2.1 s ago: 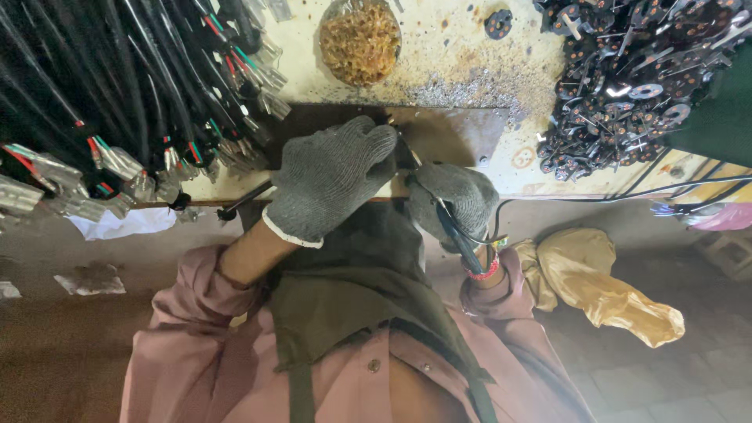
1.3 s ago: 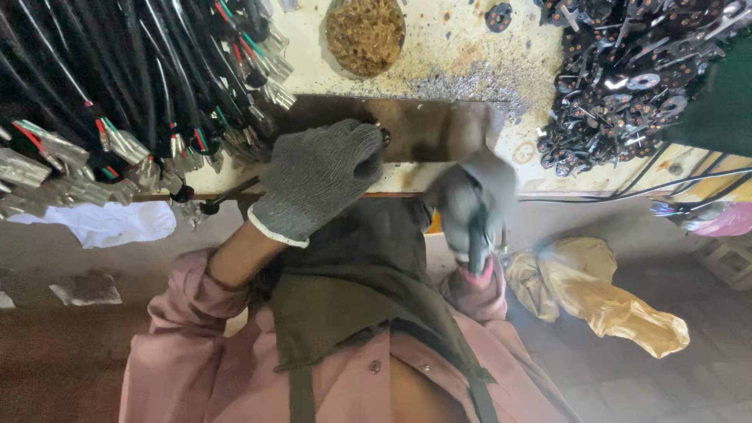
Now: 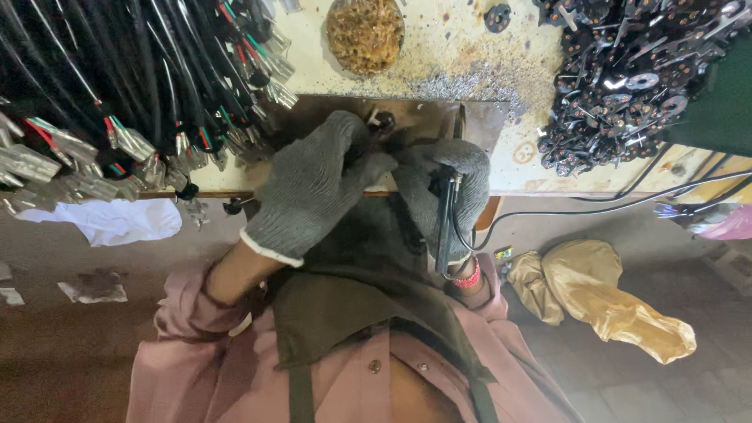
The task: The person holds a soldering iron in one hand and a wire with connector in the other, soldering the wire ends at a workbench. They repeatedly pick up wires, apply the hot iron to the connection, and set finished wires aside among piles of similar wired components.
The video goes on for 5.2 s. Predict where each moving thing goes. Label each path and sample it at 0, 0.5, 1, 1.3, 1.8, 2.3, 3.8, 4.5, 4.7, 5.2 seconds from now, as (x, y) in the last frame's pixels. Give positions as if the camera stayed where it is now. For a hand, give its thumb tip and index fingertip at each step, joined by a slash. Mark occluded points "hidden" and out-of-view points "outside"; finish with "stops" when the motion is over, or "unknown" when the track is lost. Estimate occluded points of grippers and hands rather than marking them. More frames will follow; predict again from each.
soldering iron: (451, 192) (451, 191) (443, 215) (451, 193) (466, 195) (459, 194) (430, 210) (417, 215) (420, 218) (430, 209)
black cable with red and green wires: (244, 202) (378, 163) (379, 172) (379, 168) (375, 145) (343, 119) (249, 195) stops
round black connector with metal tab: (382, 121) (379, 138) (376, 145) (376, 138) (364, 113) (321, 72) (387, 138) (388, 144) (388, 146) (388, 150)
left hand: (382, 159)/(361, 138) (368, 177)/(370, 168) (372, 185)/(374, 172) (369, 184)/(370, 174) (356, 148)/(351, 139) (356, 110)/(351, 97) (378, 142)/(371, 132) (385, 151)/(380, 136) (383, 163)/(379, 141) (388, 162)/(379, 138)
right hand: (452, 168)/(450, 147) (401, 183)/(427, 153) (408, 184)/(408, 175) (405, 192)/(456, 153) (414, 173)/(453, 162) (419, 155)/(434, 143) (409, 194)/(418, 180) (404, 192)/(408, 186) (410, 178)/(411, 174) (408, 201)/(420, 186)

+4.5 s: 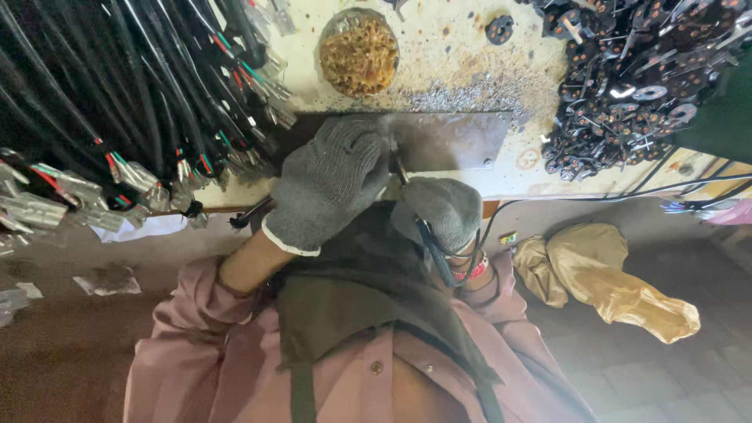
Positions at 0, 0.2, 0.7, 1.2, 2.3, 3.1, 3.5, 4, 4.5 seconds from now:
soldering iron: (419, 220) (423, 222) (432, 213) (431, 218) (432, 213) (478, 204) (618, 168) (611, 200) (474, 204)
round black connector with metal tab: (389, 154) (389, 156) (390, 160) (389, 147) (390, 147) (369, 136) (366, 134) (367, 133) (372, 135)
pile of round black connectors: (631, 82) (631, 82) (631, 82) (631, 82) (631, 82) (631, 82) (625, 93) (592, 77) (592, 77)
left hand: (387, 160)/(381, 147) (385, 172)/(380, 151) (390, 171)/(380, 149) (380, 162)/(377, 150) (380, 163)/(374, 149) (358, 158)/(352, 147) (358, 149)/(353, 141) (360, 150)/(355, 134) (366, 146)/(359, 137)
right hand: (406, 196)/(410, 192) (413, 182)/(413, 180) (411, 205)/(422, 191) (411, 212)/(421, 195) (401, 187)/(420, 164) (441, 198)/(468, 174) (596, 116)/(645, 104) (586, 133)/(646, 146) (441, 142)/(471, 141)

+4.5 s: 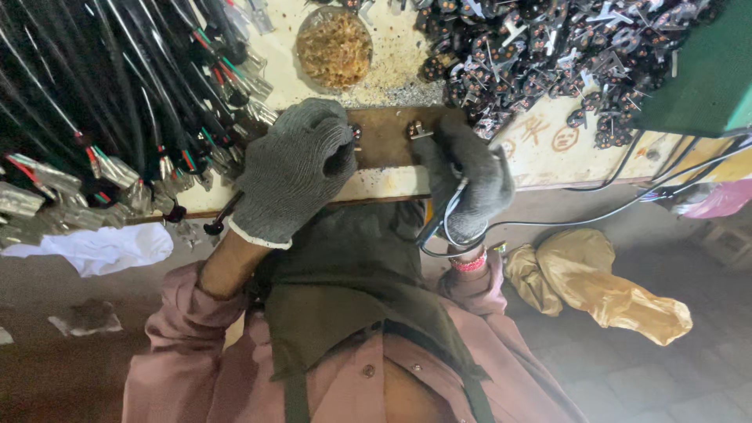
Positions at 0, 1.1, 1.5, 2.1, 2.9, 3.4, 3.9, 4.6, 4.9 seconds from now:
soldering iron: (456, 194) (463, 221) (423, 194) (478, 180) (411, 204) (457, 209) (443, 193) (447, 188) (435, 190)
black cable with red and green wires: (229, 208) (236, 208) (339, 153) hidden hidden hidden hidden hidden hidden
black cable with red and green wires: hidden hidden hidden hidden (374, 173) (356, 167) (354, 173) (374, 173) (367, 172)
round black connector with metal tab: (354, 134) (372, 145) (370, 150) hidden hidden hidden hidden hidden hidden
round black connector with metal tab: (417, 130) (407, 114) stops
left hand: (348, 146)/(340, 136) (363, 156)/(360, 146) (336, 165)/(324, 130) (399, 150)/(421, 93) (347, 210)/(349, 182) (340, 186)/(344, 170) (343, 186)/(342, 164) (363, 199)/(358, 170) (345, 180)/(343, 173)
right hand: (420, 137)/(448, 132) (427, 175)/(438, 154) (411, 174)/(410, 157) (453, 161)/(464, 139) (403, 165)/(395, 148) (442, 172)/(434, 150) (388, 183)/(420, 153) (409, 171)/(429, 150) (412, 171)/(416, 153)

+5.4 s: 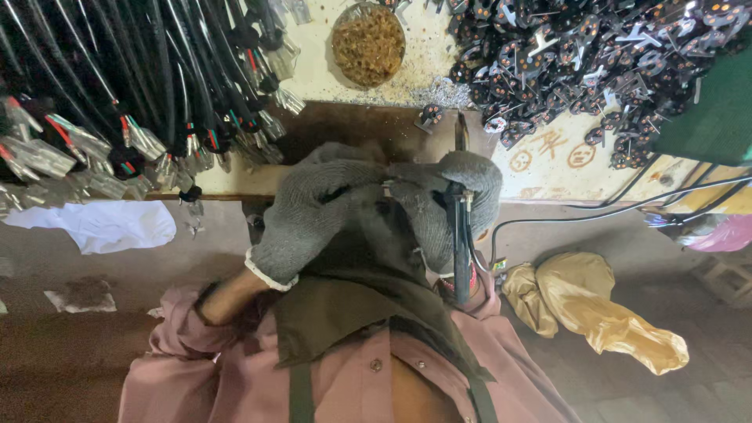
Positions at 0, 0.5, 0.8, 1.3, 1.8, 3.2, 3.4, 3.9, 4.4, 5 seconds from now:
soldering iron: (461, 202) (456, 197) (442, 203) (451, 197) (460, 195) (453, 220) (441, 220) (431, 217) stops
black cable with red and green wires: (387, 183) (383, 177) (379, 177) (384, 191) (389, 185) (249, 204) (250, 204) (252, 201) (251, 197) (249, 192)
round black connector with metal tab: (429, 118) (429, 118) (429, 118) (429, 118) (429, 118) (386, 134) (387, 135) (388, 135) (390, 138) hidden
left hand: (370, 193)/(379, 174) (370, 190)/(368, 180) (362, 187)/(366, 177) (372, 211)/(371, 197) (373, 199)/(376, 188) (377, 161)/(373, 151) (381, 157)/(375, 147) (378, 147)/(371, 142) (383, 170)/(380, 148) (382, 162)/(379, 144)
right hand: (434, 179)/(434, 161) (445, 173)/(455, 159) (391, 202)/(414, 174) (407, 186)/(428, 151) (410, 180)/(456, 142) (428, 196)/(432, 181) (418, 206)/(422, 190) (406, 207)/(411, 189) stops

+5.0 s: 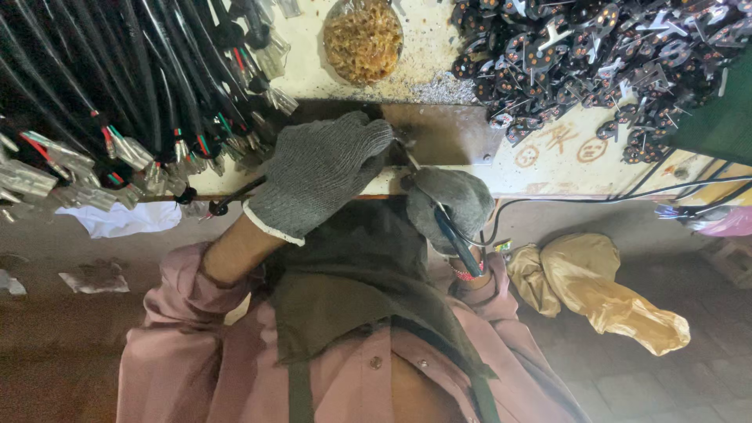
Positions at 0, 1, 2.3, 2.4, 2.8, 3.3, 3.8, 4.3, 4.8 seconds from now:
soldering iron: (438, 210) (436, 209) (442, 203) (448, 203) (496, 276) (474, 231) (442, 158) (399, 209) (441, 203)
black cable with red and green wires: (244, 190) (244, 192) (244, 192) (243, 193) (241, 192) (238, 193) (238, 195) (247, 216) (376, 141)
round black connector with metal tab: hidden hidden hidden hidden hidden (380, 140) (381, 135) (382, 131) (378, 123)
left hand: (381, 157)/(378, 138) (381, 162)/(378, 147) (387, 153)/(388, 129) (384, 155)/(387, 127) (387, 136)/(379, 134) (369, 152)/(367, 145) (373, 163)/(370, 140) (382, 140)/(367, 136) (383, 152)/(355, 137)
right hand: (402, 199)/(409, 181) (408, 199)/(419, 181) (426, 200)/(434, 174) (437, 192)/(445, 167) (444, 243)/(473, 176) (451, 217)/(473, 172) (420, 130)/(430, 93) (373, 189)/(387, 181) (414, 180)/(422, 160)

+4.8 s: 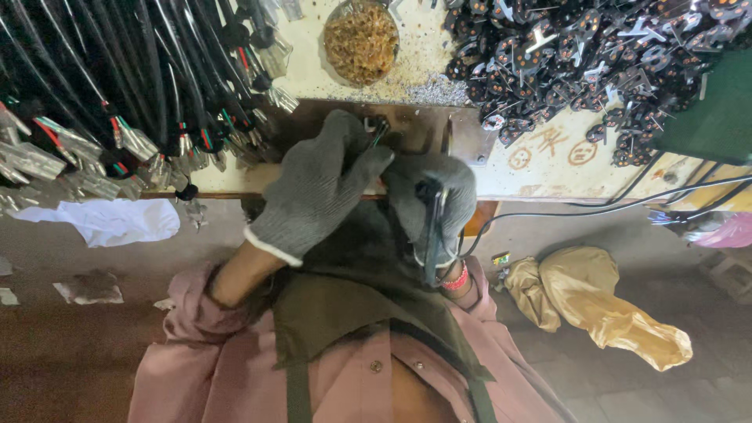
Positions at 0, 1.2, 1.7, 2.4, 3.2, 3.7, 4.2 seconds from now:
soldering iron: (437, 206) (445, 194) (451, 193) (462, 190) (427, 187) (426, 182) (454, 211)
black cable with red and green wires: (374, 143) (364, 145) (385, 165) (324, 32) (371, 153) (378, 147) (241, 210)
round black connector with metal tab: (376, 125) (360, 119) (377, 128) (379, 131) stops
left hand: (380, 153)/(354, 139) (369, 173)/(368, 162) (373, 179)/(378, 168) (318, 32)/(312, 25) (367, 158)/(367, 142) (375, 148)/(372, 136) (375, 147)/(371, 137)
right hand: (411, 182)/(419, 164) (404, 178)/(432, 160) (408, 170)/(444, 150) (425, 160)/(459, 150) (393, 144)/(408, 135) (383, 158)/(398, 133) (402, 173)/(424, 146)

